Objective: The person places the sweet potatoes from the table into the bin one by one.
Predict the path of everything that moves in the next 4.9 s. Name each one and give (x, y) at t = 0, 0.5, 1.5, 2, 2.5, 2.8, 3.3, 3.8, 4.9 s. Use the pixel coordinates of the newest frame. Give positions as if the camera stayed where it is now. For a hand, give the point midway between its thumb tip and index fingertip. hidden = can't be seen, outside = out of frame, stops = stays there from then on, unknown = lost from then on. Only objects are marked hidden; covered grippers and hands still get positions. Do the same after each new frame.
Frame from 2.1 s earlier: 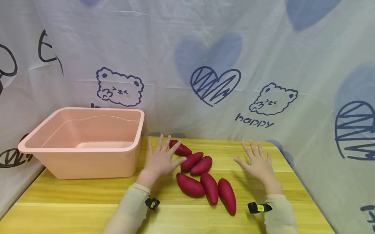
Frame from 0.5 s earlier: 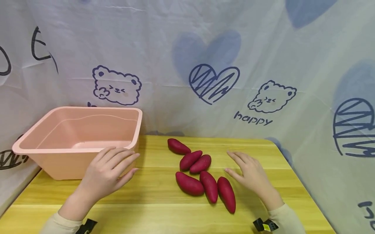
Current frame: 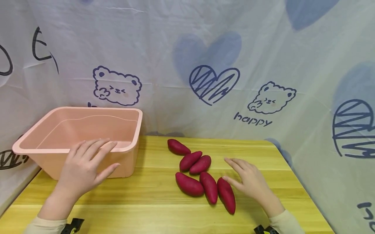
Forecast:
slender purple sweet potato: (226, 195) (226, 195) (227, 197) (230, 193) (229, 188) (226, 185) (215, 176) (204, 169) (181, 158)
left hand: (119, 152) (111, 146) (112, 146) unknown
right hand: (220, 166) (218, 171) (215, 182) (218, 181) (218, 178) (215, 175) (206, 167) (194, 163) (173, 154)

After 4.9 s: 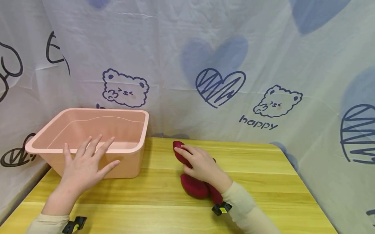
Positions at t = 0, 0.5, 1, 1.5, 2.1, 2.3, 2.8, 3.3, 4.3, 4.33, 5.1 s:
slender purple sweet potato: (186, 159) (178, 155) (172, 147) (167, 139) (155, 129) (152, 126) (143, 119) (133, 113) (125, 118) (125, 119) (127, 121)
right hand: (178, 155) (172, 152) (165, 145) (162, 137) (151, 128) (148, 126) (140, 120) (132, 113) (124, 117) stops

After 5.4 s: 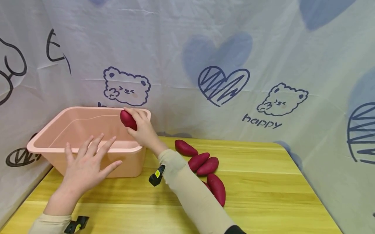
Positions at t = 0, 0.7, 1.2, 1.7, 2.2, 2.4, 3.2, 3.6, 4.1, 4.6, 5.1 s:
slender purple sweet potato: (129, 120) (124, 146) stops
right hand: (128, 118) (128, 118) (128, 119) (132, 124) (136, 131) (140, 134) (157, 153) (165, 161) (177, 169) (181, 177) (185, 181)

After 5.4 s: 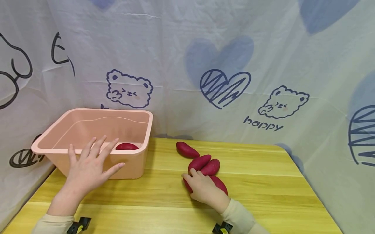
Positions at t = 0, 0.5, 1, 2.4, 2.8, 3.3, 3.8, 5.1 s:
plump purple sweet potato: (196, 187) (193, 183) (191, 177) (176, 157) (170, 144) (158, 135) (142, 123) (127, 118)
right hand: (187, 182) (183, 176) (182, 170) (169, 152) (163, 142) (153, 133) (138, 123) (124, 117)

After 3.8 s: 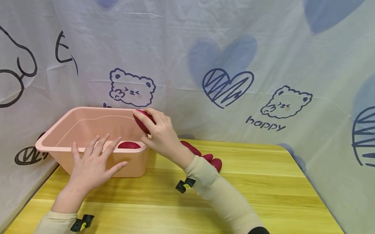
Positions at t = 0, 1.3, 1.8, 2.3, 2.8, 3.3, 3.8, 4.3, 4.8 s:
plump purple sweet potato: (145, 122) (130, 117) (128, 123) (129, 123) (129, 123) (129, 123) hidden hidden hidden
right hand: (141, 122) (127, 116) (125, 121) (126, 121) (127, 121) (127, 120) (128, 120) (132, 121) (137, 123)

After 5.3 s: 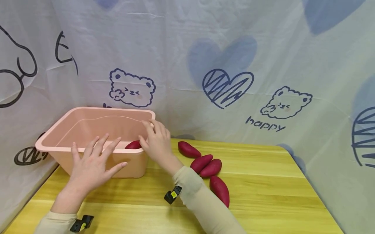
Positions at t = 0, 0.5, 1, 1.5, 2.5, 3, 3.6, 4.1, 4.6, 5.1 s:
curved purple sweet potato: (220, 190) (220, 190) (220, 190) (220, 190) (220, 190) (220, 190) (219, 190) (219, 190) (218, 186) (218, 182)
right hand: (143, 128) (149, 135) (158, 142) (169, 153) (194, 167) (202, 172) (207, 176) (209, 180) (209, 177) (210, 175)

